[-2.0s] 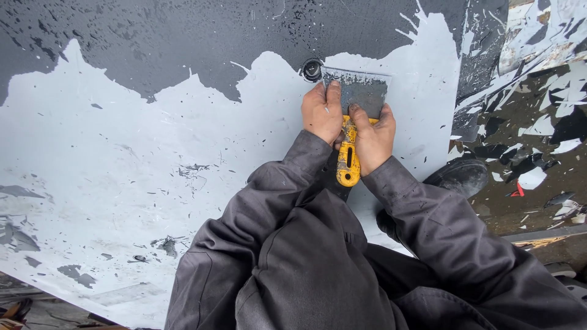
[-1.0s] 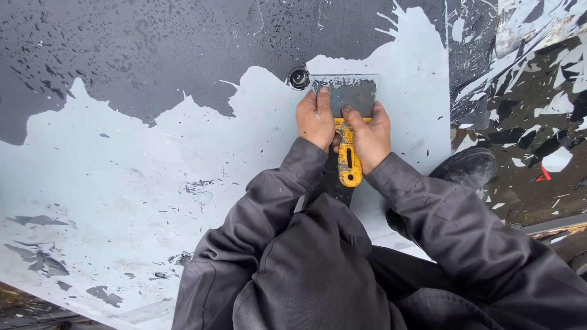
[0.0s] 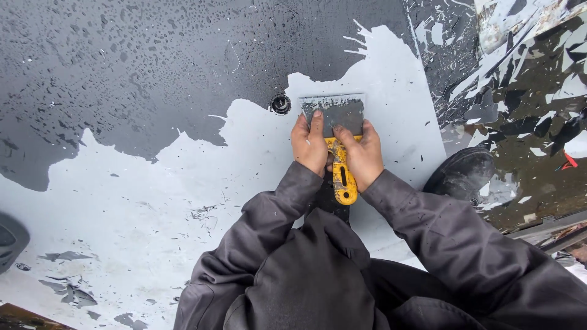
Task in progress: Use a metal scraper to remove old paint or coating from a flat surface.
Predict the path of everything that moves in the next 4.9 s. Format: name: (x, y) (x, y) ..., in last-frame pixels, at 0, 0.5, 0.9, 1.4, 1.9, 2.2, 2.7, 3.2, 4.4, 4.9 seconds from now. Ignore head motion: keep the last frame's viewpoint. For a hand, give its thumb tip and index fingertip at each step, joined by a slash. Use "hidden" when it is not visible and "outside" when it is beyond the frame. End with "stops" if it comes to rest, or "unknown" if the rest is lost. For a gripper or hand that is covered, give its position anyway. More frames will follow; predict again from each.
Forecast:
metal scraper with yellow handle: (337, 140) (332, 122) (321, 52) (359, 132) (341, 124) (342, 100) (310, 94) (334, 113) (305, 95) (319, 100)
left hand: (318, 106)/(325, 108) (318, 86)/(321, 92) (310, 11)/(310, 19) (338, 116)/(343, 113) (320, 110)/(323, 104) (313, 90)/(322, 93) (283, 90)/(294, 93) (306, 98)/(313, 104) (278, 77)/(289, 85) (291, 82)/(302, 90)
right hand: (339, 123)/(344, 118) (335, 104)/(340, 105) (336, 39)/(346, 39) (361, 120)/(367, 111) (341, 128)/(337, 128) (337, 105)/(337, 102) (305, 101)/(306, 98) (330, 115)/(326, 119) (302, 97)/(301, 100) (313, 103)/(309, 106)

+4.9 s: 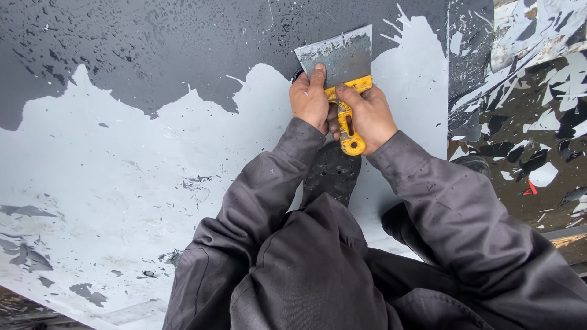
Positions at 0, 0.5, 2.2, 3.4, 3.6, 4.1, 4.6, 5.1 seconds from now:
metal scraper with yellow handle: (343, 87) (351, 82) hidden (364, 39) (351, 118) (344, 98) (349, 111) (368, 100)
left hand: (316, 64)/(325, 74) (323, 61)/(333, 63) (228, 259)/(195, 164) (321, 262)/(307, 169) (308, 254)/(292, 165) (324, 239)/(307, 148) (309, 144)/(308, 136) (360, 87)/(359, 98)
right hand: (339, 87)/(333, 91) (355, 109)/(341, 111) unknown

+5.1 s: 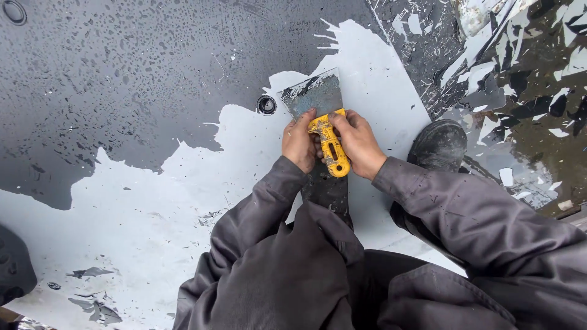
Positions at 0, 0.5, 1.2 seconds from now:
left hand: (311, 110)/(317, 119) (308, 100)/(308, 100) (309, 99)/(311, 101)
right hand: (331, 119)/(333, 118) (321, 110)/(323, 108) (320, 111)/(324, 107)

